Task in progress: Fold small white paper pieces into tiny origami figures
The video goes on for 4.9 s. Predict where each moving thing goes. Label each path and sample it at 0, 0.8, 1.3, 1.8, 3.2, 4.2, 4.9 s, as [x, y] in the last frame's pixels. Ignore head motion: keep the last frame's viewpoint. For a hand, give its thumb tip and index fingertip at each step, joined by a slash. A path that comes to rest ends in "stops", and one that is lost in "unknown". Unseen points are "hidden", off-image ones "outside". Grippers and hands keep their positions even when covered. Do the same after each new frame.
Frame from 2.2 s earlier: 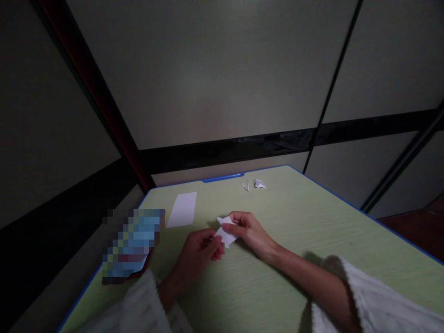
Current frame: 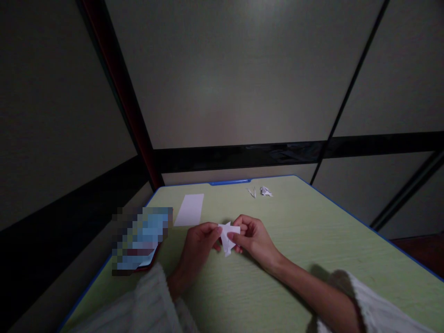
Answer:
left hand: [224, 229]/[226, 239] [222, 227]/[225, 235] [221, 228]/[224, 234] [220, 228]/[223, 234] [216, 223]/[219, 233] [221, 229]/[223, 233] [222, 228]/[224, 237]
right hand: [225, 238]/[235, 232] [230, 231]/[224, 234] [234, 238]/[225, 241] [234, 241]/[226, 242] [228, 236]/[222, 238] [234, 234]/[224, 233] [236, 240]/[226, 247]

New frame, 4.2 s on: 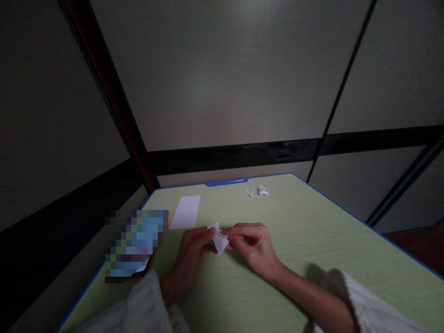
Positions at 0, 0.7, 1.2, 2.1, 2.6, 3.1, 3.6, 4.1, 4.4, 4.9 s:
small white origami figure: [219, 240] [217, 241] [216, 236] [217, 238] [218, 232] [225, 249] [226, 251] [226, 249] [223, 243] [221, 238]
left hand: [216, 232]/[218, 236] [216, 231]/[218, 240] [217, 227]/[216, 242] [225, 236]/[221, 238] [222, 235]/[218, 251] [232, 253]/[226, 265] [232, 256]/[229, 267] [233, 253]/[228, 264] [229, 246]/[229, 258] [226, 243]/[223, 255]
right hand: [229, 237]/[219, 236] [230, 242]/[221, 250] [225, 246]/[219, 248] [220, 240]/[232, 247] [226, 231]/[228, 234] [223, 247]/[234, 249] [226, 232]/[233, 252] [225, 229]/[232, 245] [221, 235]/[228, 247] [222, 242]/[229, 242]

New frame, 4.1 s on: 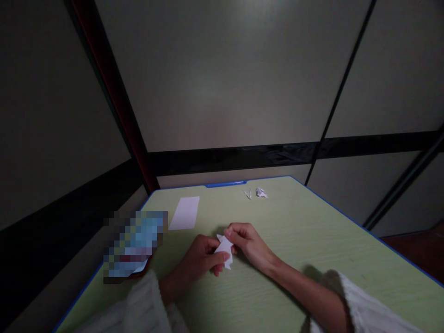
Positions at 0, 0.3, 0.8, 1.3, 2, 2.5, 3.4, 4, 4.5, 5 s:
small white origami figure: [225, 250] [222, 243] [220, 238] [224, 235] [218, 232] [223, 224] [222, 227] [220, 233] [219, 232] [230, 219]
left hand: [232, 254]/[227, 264] [228, 247]/[228, 259] [225, 243]/[221, 256] [226, 242]/[226, 245] [223, 237]/[221, 251] [218, 229]/[220, 238] [212, 227]/[217, 226] [212, 226]/[219, 227] [212, 228]/[218, 228] [213, 232]/[213, 224]
right hand: [225, 229]/[231, 245] [221, 236]/[227, 247] [222, 242]/[228, 243] [225, 237]/[230, 243] [222, 238]/[230, 245] [228, 229]/[233, 237] [228, 227]/[233, 234] [225, 231]/[230, 238] [226, 231]/[230, 238] [238, 221]/[240, 229]

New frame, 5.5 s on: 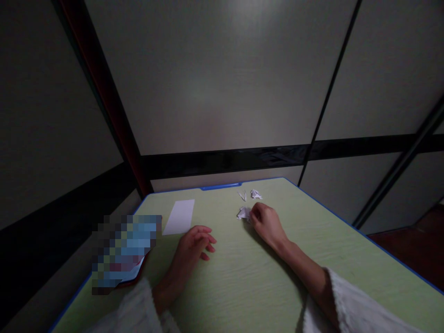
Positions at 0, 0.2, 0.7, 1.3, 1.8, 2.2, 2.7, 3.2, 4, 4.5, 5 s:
small white origami figure: [244, 214] [244, 213] [244, 213] [246, 193] [243, 194] stops
white paper sheet: [180, 216] [180, 216] [180, 216] [180, 216] [180, 216] [180, 216] [188, 218] [200, 221] [205, 232] [210, 219] [239, 206]
white paper sheet: hidden hidden hidden hidden hidden hidden hidden [211, 234] [210, 236] [222, 219] [209, 231]
left hand: [210, 237]/[210, 233] [211, 237]/[210, 234] [212, 239]/[212, 237] [212, 240]/[212, 238] [212, 240]/[213, 239] [202, 237]/[208, 235] [202, 244]/[202, 226] [206, 239]/[209, 232] [215, 240]/[209, 250] [212, 247]/[213, 254] [221, 260]/[228, 243]
right hand: [253, 215]/[250, 217] [233, 233]/[228, 232] [247, 218]/[251, 213] [252, 199]/[251, 197] [256, 203]/[249, 200] [228, 227]/[220, 220] [227, 230]/[223, 218] [222, 230]/[224, 222] [218, 245]/[213, 240] [210, 235]/[213, 227] [235, 213]/[234, 214]

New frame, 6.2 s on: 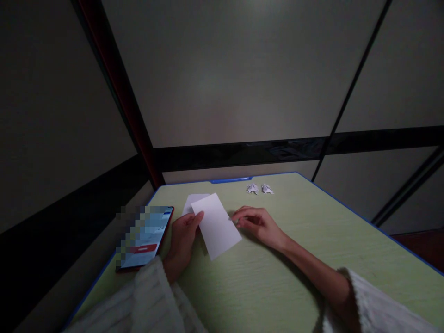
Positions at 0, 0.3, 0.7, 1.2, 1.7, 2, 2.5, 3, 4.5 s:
white paper sheet: [216, 226] [218, 219] [228, 223] [229, 222] [228, 221] [229, 222] [229, 221] [229, 221] [229, 229]
left hand: [207, 213]/[207, 226] [212, 215]/[209, 230] [220, 220]/[221, 233] [227, 226]/[227, 225] [225, 225]/[226, 224] [225, 224]/[227, 224] [226, 224]/[227, 224] [225, 224]/[226, 227] [227, 228]/[227, 235]
right hand: [237, 223]/[230, 221] [234, 233]/[237, 231] [234, 219]/[241, 222] [236, 215]/[241, 220] [236, 215]/[241, 221] [236, 215]/[241, 221] [236, 214]/[241, 221] [237, 213]/[242, 220] [233, 220]/[234, 225]

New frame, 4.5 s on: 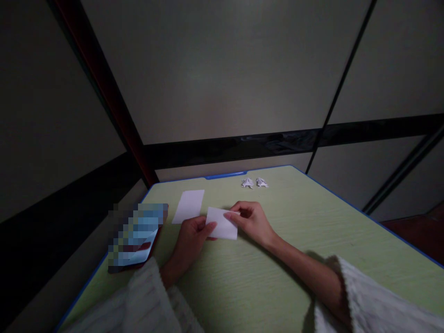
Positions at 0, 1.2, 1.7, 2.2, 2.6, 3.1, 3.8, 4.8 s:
white paper sheet: [222, 224] [218, 227] [218, 224] [220, 219] [229, 237] [230, 244] [236, 248] [221, 233]
left hand: [221, 223]/[220, 229] [207, 214]/[205, 227] [207, 214]/[205, 229] [209, 216]/[209, 227] [220, 225]/[217, 237] [222, 228]/[217, 242] [222, 230]/[218, 242] [209, 215]/[208, 226]
right hand: [226, 214]/[228, 219] [222, 219]/[238, 228] [223, 217]/[236, 227] [225, 214]/[236, 224] [225, 218]/[229, 219] [224, 221]/[229, 225] [230, 220]/[234, 226] [228, 212]/[231, 221]

